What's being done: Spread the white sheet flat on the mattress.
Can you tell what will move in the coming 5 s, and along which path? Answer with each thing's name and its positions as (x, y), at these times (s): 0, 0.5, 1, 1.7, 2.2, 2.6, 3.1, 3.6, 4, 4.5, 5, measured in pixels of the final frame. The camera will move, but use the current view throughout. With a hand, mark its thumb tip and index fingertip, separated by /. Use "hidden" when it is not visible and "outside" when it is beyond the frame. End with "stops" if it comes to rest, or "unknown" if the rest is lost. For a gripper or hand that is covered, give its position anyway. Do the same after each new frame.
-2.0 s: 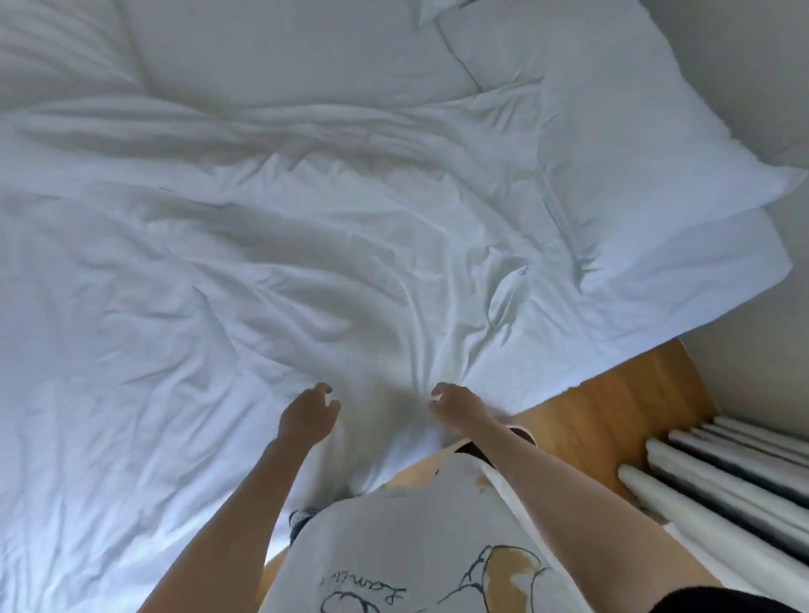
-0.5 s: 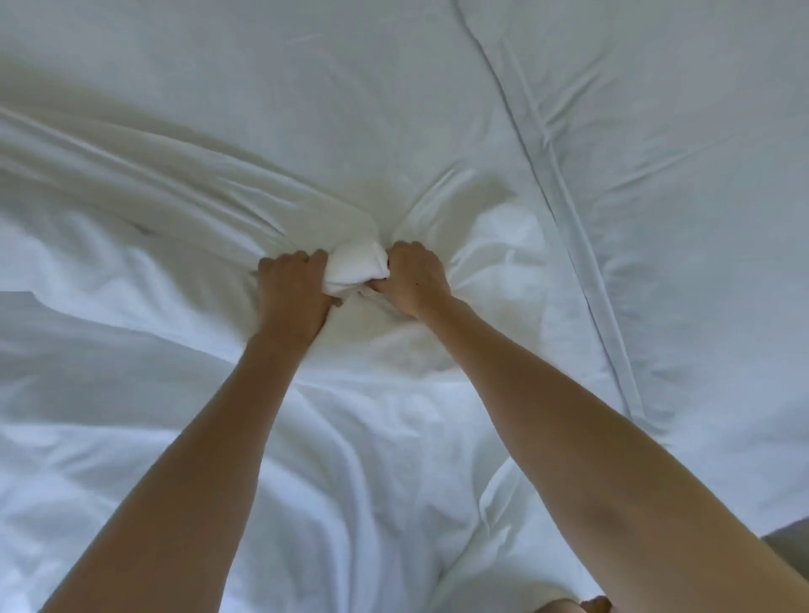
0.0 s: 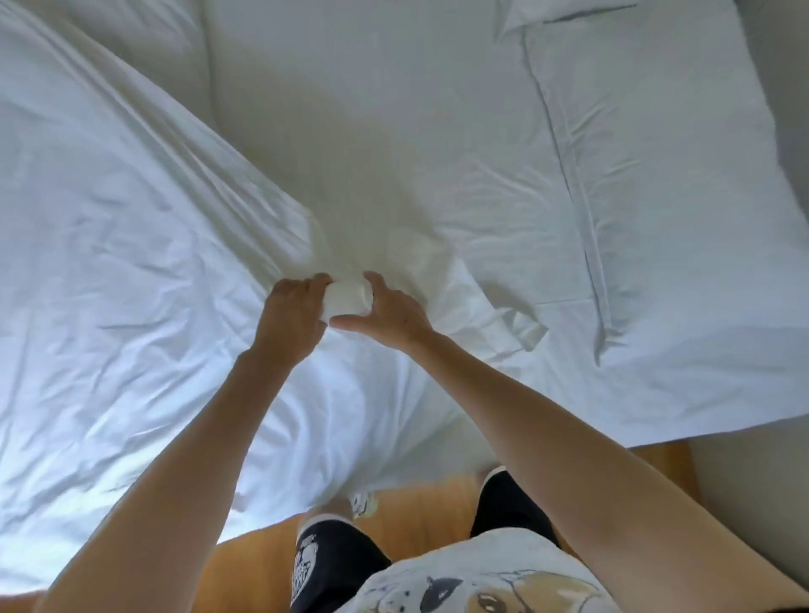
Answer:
white quilt: (177, 303) (52, 340) outside outside outside outside (263, 227) stops
left hand: (311, 321)/(318, 285) (132, 522)/(148, 489) outside/(6, 609) outside outside outside outside outside outside outside outside
right hand: (332, 323)/(364, 278) (119, 551)/(160, 514) outside outside outside outside outside outside outside outside outside

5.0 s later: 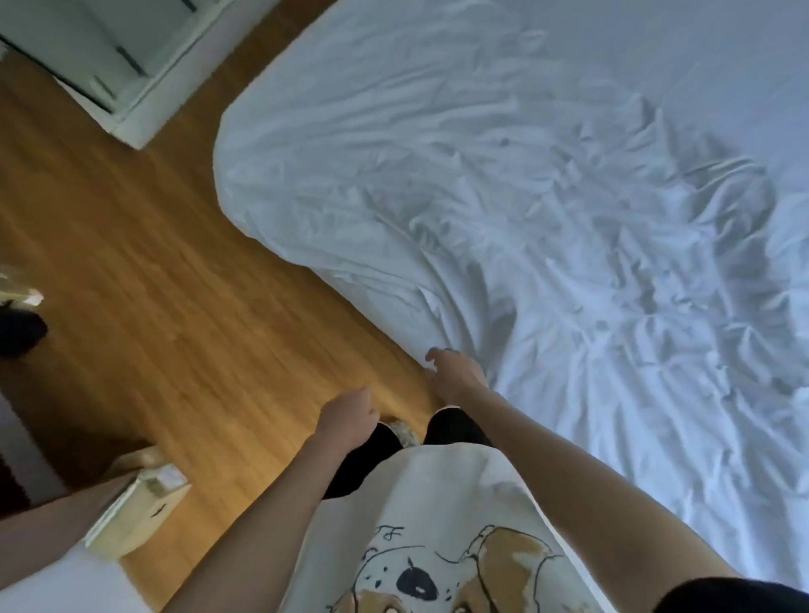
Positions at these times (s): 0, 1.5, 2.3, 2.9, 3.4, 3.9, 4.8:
white quilt: (544, 253) (426, 255) (360, 198) (386, 185) (412, 194) stops
left hand: (373, 406)/(374, 402) (323, 289)/(326, 285) (254, 195)/(256, 170) (260, 150)/(250, 150) (238, 168)/(235, 166) (285, 138)/(300, 124) (271, 113)/(291, 98)
right hand: (434, 366)/(430, 361) (370, 344)/(375, 333) (274, 239)/(288, 221) (290, 177)/(302, 188) (259, 189)/(267, 183) (300, 169)/(324, 170) (237, 122)/(258, 132)

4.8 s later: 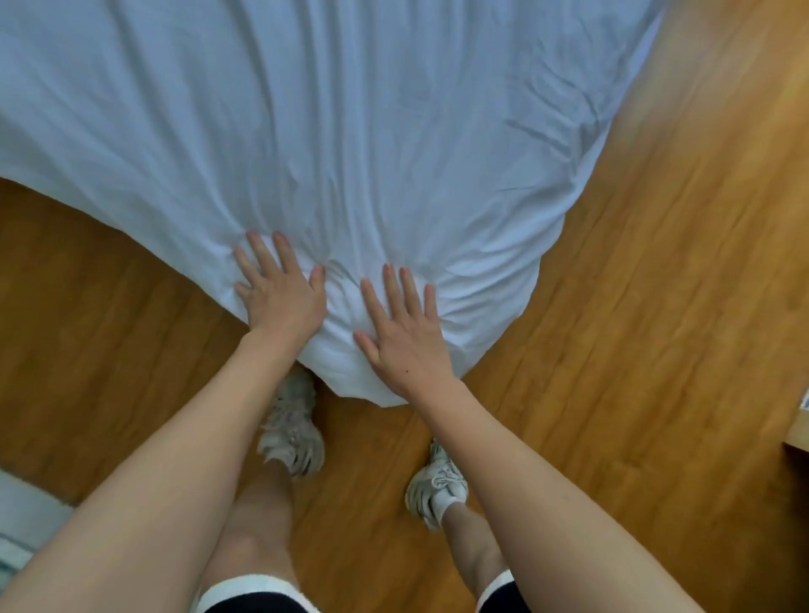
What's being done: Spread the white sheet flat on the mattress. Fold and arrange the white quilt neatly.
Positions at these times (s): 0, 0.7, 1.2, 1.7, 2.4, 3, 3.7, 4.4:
white quilt: (367, 126) (367, 126) (367, 126) (367, 126) (372, 135) (371, 130) (398, 106) (401, 87)
left hand: (319, 263)/(274, 234) outside outside (292, 273)/(314, 232) (428, 353)/(459, 313) (416, 376)/(457, 335) (482, 276)/(548, 230) (486, 282)/(510, 242)
right hand: (357, 327)/(368, 276) (41, 114)/(80, 75) (42, 119)/(88, 90) (342, 275)/(386, 255) (434, 346)/(453, 363) (443, 358)/(452, 359) (443, 351)/(468, 340) (507, 331)/(508, 320)

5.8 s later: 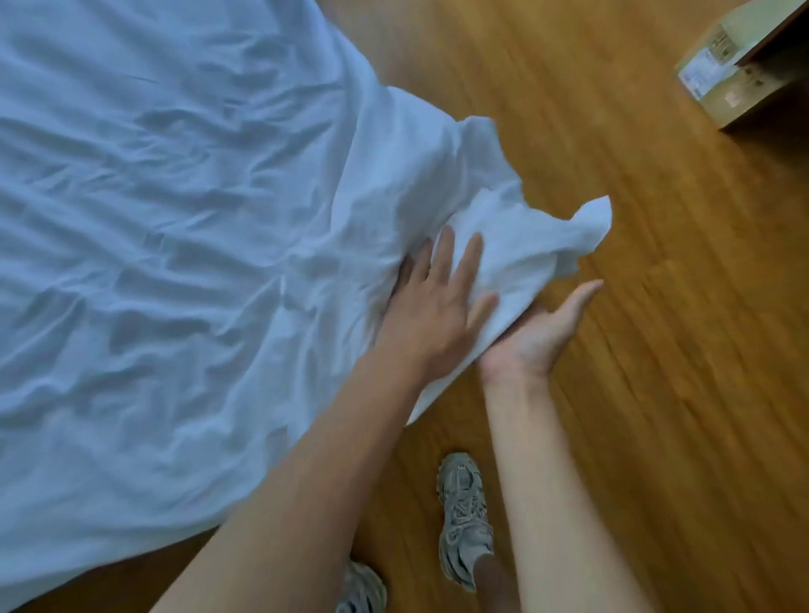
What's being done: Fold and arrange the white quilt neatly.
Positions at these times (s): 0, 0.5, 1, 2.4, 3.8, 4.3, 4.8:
white quilt: (215, 215) outside hidden outside outside outside outside
left hand: (491, 291)/(474, 232) (232, 303)/(215, 262) outside outside outside outside outside

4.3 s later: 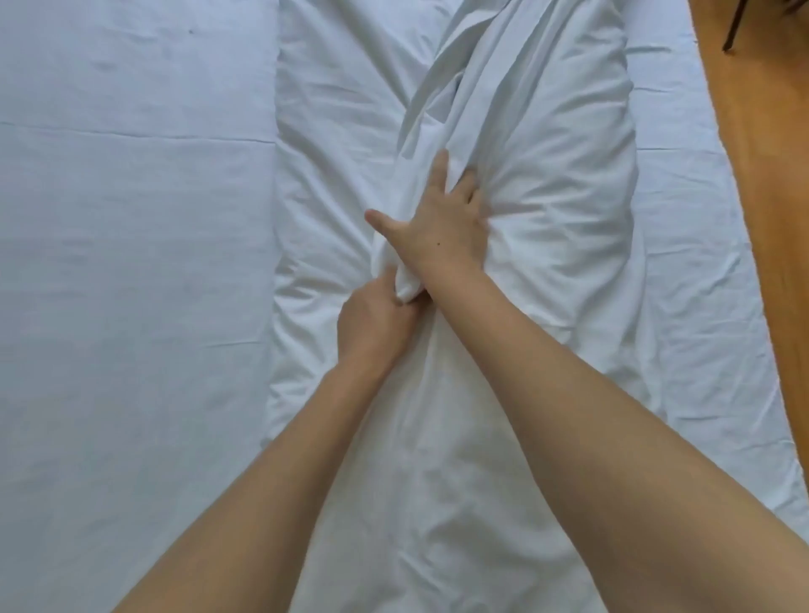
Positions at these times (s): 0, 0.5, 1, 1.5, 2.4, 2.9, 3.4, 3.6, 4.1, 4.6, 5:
white quilt: (468, 265) (481, 259) (471, 241) (452, 255) (456, 416) (458, 477) (455, 293) stops
left hand: (423, 281)/(413, 288) (399, 292)/(392, 303) (286, 297)/(276, 330) (275, 369)/(290, 362) outside outside outside outside outside unknown
right hand: (369, 212)/(447, 149) (422, 196)/(450, 149) (279, 96)/(274, 81) (294, 290)/(304, 228) outside/(293, 605) outside outside outside outside outside outside

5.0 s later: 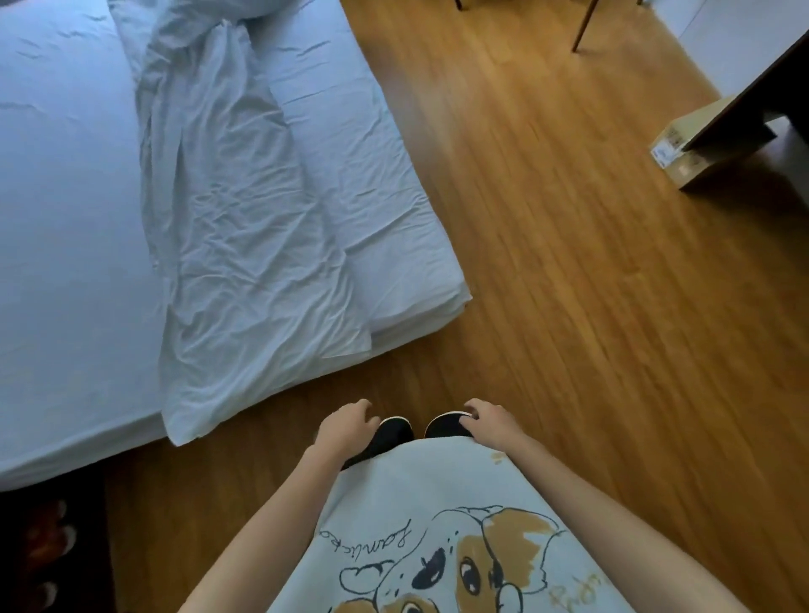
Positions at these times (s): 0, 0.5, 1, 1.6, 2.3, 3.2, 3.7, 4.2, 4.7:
left hand: (378, 411)/(371, 399) (511, 310)/(501, 316) (571, 161)/(560, 172) (514, 2)/(506, 19) outside outside outside outside outside
right hand: (460, 416)/(464, 404) (570, 315)/(569, 313) (645, 174)/(642, 182) outside outside outside outside outside outside

